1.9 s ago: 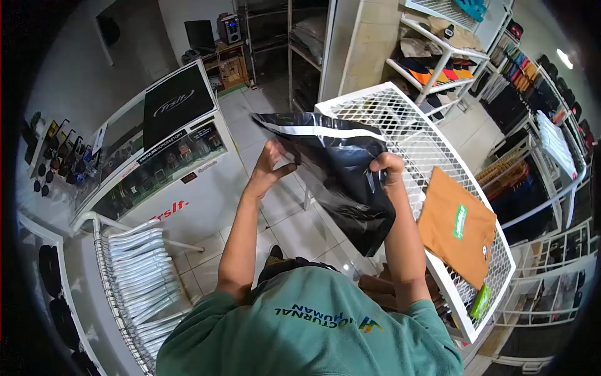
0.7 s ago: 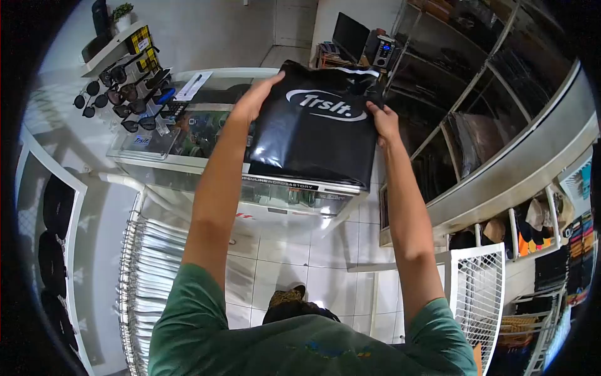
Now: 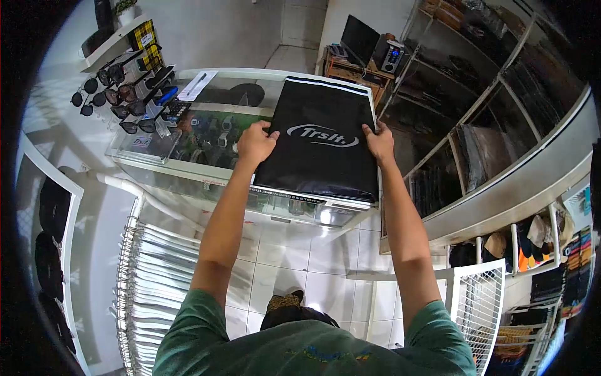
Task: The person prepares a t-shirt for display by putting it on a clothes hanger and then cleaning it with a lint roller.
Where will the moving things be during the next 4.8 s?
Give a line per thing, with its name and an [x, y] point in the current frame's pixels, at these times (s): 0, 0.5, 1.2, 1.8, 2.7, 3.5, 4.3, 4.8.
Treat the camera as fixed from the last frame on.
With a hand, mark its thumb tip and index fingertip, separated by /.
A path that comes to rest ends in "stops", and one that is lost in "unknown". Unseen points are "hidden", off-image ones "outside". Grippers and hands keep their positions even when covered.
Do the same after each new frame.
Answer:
left hand: [277, 133]/[266, 125] [284, 138]/[276, 124] [287, 156]/[286, 137] [264, 185]/[266, 174] [377, 286]/[381, 277] outside/[468, 373] outside [456, 371]/[469, 359]
right hand: [364, 126]/[377, 123] [365, 134]/[378, 122] [361, 178]/[379, 161] [363, 199]/[370, 184] [409, 304]/[427, 295] outside outside outside

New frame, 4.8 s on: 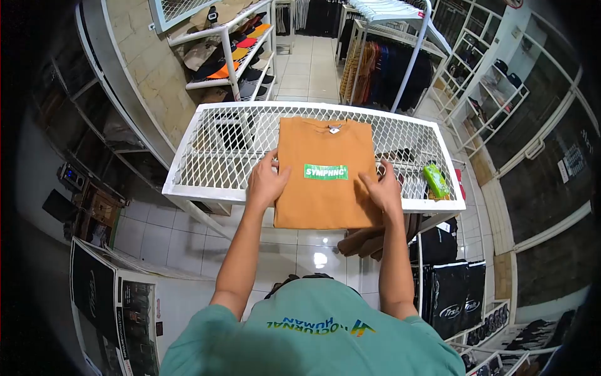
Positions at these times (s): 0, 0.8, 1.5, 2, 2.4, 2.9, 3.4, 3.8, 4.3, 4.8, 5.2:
orange t-shirt: [326, 174] [332, 119] [325, 137] [323, 126] [325, 116] [321, 159] [317, 165] [325, 170] [333, 170] [323, 165] [318, 156]
left hand: [288, 168]/[276, 150] [295, 78]/[298, 71] [289, 181]/[279, 145] [287, 127]/[272, 122] [287, 110]/[280, 114] [285, 174]/[271, 149] [277, 188]/[264, 164] [342, 166]/[334, 154] [361, 136]/[354, 134] [300, 118]/[309, 119] [299, 118]/[305, 120]
right hand: [363, 176]/[383, 163] [374, 88]/[377, 81] [361, 184]/[371, 151] [364, 123]/[378, 127] [372, 110]/[376, 116] [362, 171]/[376, 154] [363, 189]/[378, 175] [356, 214]/[375, 213] [352, 217]/[361, 216] [345, 157]/[350, 151] [350, 114]/[348, 118]

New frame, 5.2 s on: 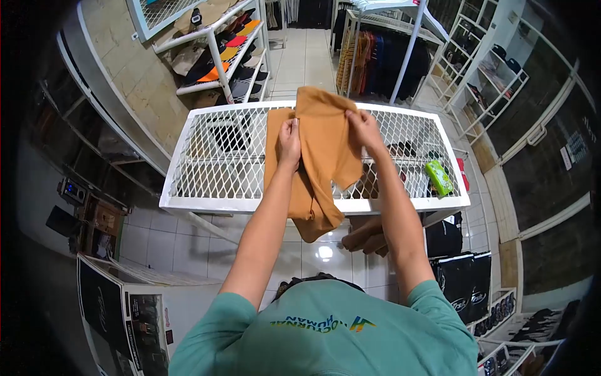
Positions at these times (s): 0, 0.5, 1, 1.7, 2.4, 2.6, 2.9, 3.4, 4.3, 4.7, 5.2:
orange t-shirt: [315, 160] [330, 176] [328, 173] [324, 190] [332, 172] [332, 173] [337, 174] [352, 171] [317, 171] [306, 177] [307, 180]
left hand: [293, 119]/[300, 120] [305, 132]/[297, 130] [275, 220]/[271, 222] [256, 219]/[262, 228] [271, 225]/[262, 212] [276, 225]/[271, 209] [305, 232]/[302, 211] [320, 135]/[316, 131] [221, 80]/[214, 83] [230, 135]/[223, 132] [250, 212]/[248, 217]
right hand: [346, 112]/[344, 115] [411, 115]/[420, 107] [374, 216]/[375, 220] [407, 210]/[415, 208] [258, 131]/[273, 126] [258, 129]/[271, 125] [318, 99]/[318, 105] [357, 127]/[359, 129] [351, 121]/[359, 128] [357, 123]/[359, 129] [393, 202]/[399, 205]

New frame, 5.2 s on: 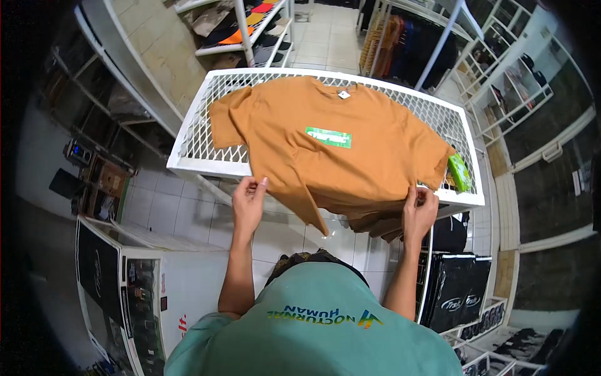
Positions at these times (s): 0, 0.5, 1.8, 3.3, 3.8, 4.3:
orange t-shirt: [329, 152] [327, 157] [329, 130] [338, 131] [335, 137] [329, 133]
left hand: [264, 179]/[261, 185] [246, 169]/[253, 162] [262, 84]/[265, 91] [247, 157]/[245, 160] [238, 182]/[236, 185] [228, 237]/[226, 235]
right hand: [413, 188]/[418, 192] [413, 172]/[425, 167] [405, 109]/[419, 102] [424, 181]/[431, 172] [425, 209]/[442, 195] [273, 232]/[270, 221]

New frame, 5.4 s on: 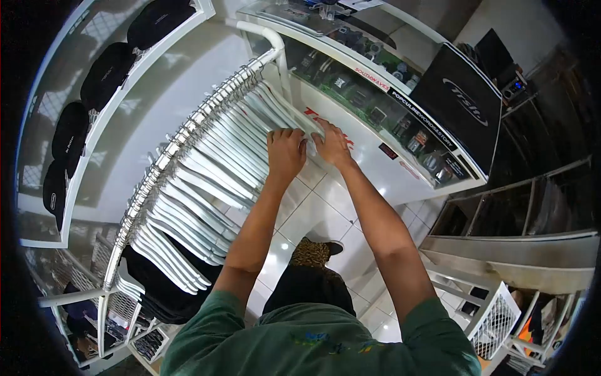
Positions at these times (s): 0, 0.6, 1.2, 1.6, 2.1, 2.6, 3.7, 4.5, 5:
white clothes hanger: [272, 92] [309, 83] [465, 297] outside outside outside outside outside outside
left hand: [302, 142]/[301, 135] [311, 130]/[308, 116] [444, 273]/[453, 267] [424, 365]/[432, 366] [427, 363]/[430, 367] [430, 370]/[433, 370] [430, 369]/[433, 367] outside outside
right hand: [314, 134]/[319, 120] [351, 141]/[357, 140] [449, 322]/[471, 317] outside outside outside outside outside outside

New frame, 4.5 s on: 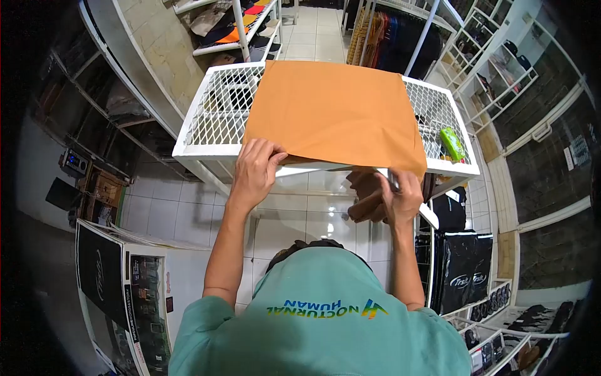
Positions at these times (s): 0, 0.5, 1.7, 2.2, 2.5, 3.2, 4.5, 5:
orange t-shirt: [333, 113] [334, 113] [339, 116] [339, 113] [338, 114] [336, 113] [338, 113] [337, 132]
white clothes hanger: [352, 166] [371, 153] hidden hidden hidden hidden hidden hidden
left hand: [282, 154]/[278, 152] [282, 165]/[279, 165] [301, 137]/[297, 131] [315, 134]/[309, 125] [318, 142]/[305, 136] [312, 125]/[296, 115] [275, 152]/[274, 152] [291, 170]/[279, 174]
right hand: [381, 176]/[394, 170] [360, 150]/[368, 141] [434, 179]/[436, 177] [408, 150]/[410, 147] [369, 146]/[377, 149] [360, 127]/[369, 130] [407, 169]/[406, 163] [399, 175]/[403, 179]

